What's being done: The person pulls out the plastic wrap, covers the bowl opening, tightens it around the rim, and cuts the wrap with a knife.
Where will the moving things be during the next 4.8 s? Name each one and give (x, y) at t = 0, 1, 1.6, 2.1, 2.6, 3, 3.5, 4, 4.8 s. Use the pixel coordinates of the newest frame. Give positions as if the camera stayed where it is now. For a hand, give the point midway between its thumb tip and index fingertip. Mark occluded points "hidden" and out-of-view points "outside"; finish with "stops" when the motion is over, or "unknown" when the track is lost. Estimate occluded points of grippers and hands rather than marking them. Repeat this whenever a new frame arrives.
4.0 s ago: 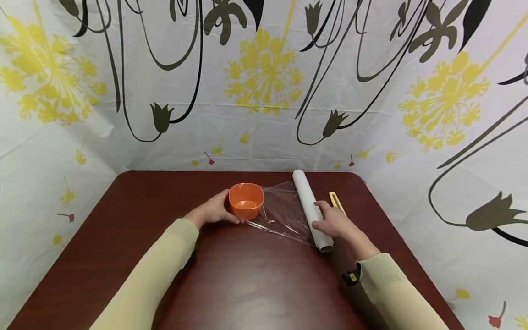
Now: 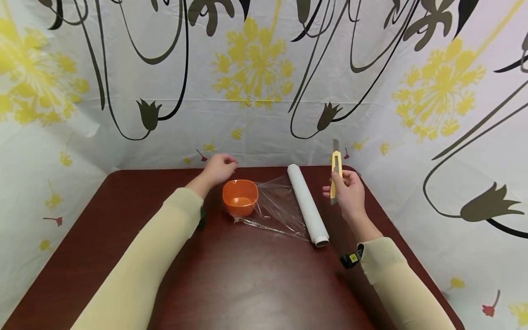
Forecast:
yellow utility knife: (336, 174) (313, 176) (312, 180) (305, 179) (294, 185) (290, 185) (287, 183) stops
left hand: (242, 164) (277, 173) (278, 184) (277, 182) (279, 178) (279, 178) (281, 179) (281, 181) (275, 176)
right hand: (340, 171) (317, 174) (315, 178) (307, 180) (299, 184) (295, 185) (291, 184) (292, 181) (289, 186)

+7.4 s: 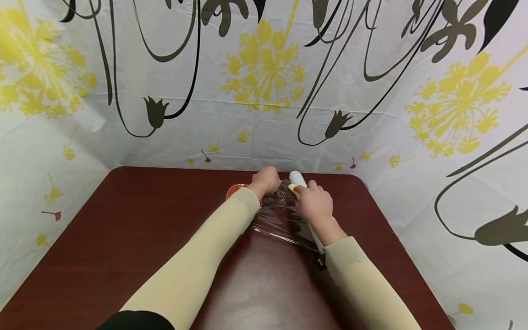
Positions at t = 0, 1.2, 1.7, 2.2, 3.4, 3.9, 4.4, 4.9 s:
right hand: (302, 194) (294, 191) (291, 193) (296, 191) (292, 195) stops

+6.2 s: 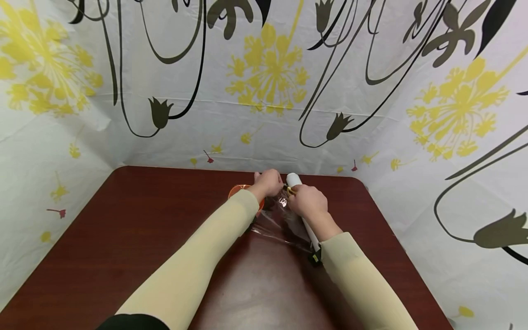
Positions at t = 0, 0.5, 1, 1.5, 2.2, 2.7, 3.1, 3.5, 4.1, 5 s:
yellow utility knife: (290, 191) (291, 196) (293, 200) (296, 207) (301, 217) (303, 224) (308, 230) (312, 239) (317, 250) (327, 251)
left hand: (284, 186) (281, 183) (280, 181) (281, 180) (280, 178) (280, 176) (280, 175) stops
right hand: (295, 193) (295, 196) (298, 201) (304, 207) (308, 217) (310, 225) (314, 231) (319, 240) (338, 252) (339, 258)

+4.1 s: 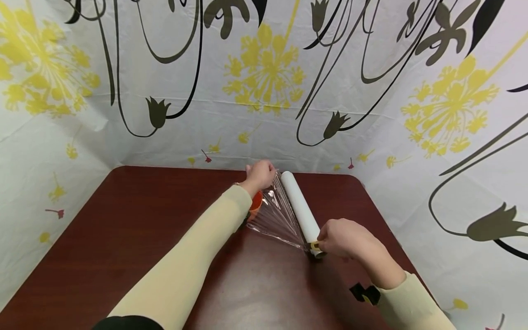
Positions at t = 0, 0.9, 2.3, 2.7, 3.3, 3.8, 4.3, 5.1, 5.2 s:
orange bowl: (256, 202) (256, 202) (256, 202) (256, 202) (256, 202) (256, 202) (233, 209) stops
yellow utility knife: (315, 246) (325, 248) (313, 207) (317, 196) (334, 195) (339, 210) (339, 216) stops
left hand: (279, 172) (281, 171) (276, 159) (270, 160) (242, 168) (239, 193) (240, 198) (244, 204) (243, 203)
right hand: (335, 247) (336, 254) (324, 216) (328, 199) (342, 197) (348, 209) (348, 216) stops

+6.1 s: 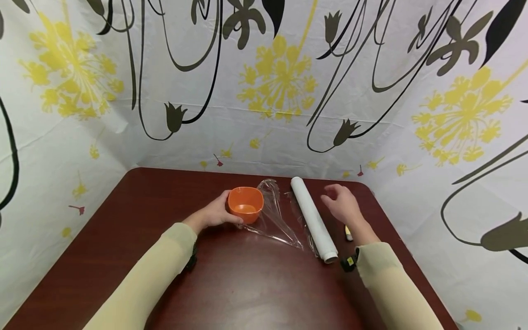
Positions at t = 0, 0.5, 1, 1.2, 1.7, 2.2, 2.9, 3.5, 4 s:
clear plastic wrap sheet: (273, 217) (272, 217) (268, 212) (259, 210) (253, 205) (253, 204) stops
right hand: (329, 193) (282, 203) (272, 207) (268, 210) (270, 212) (272, 212) (273, 214) (275, 207) (272, 205)

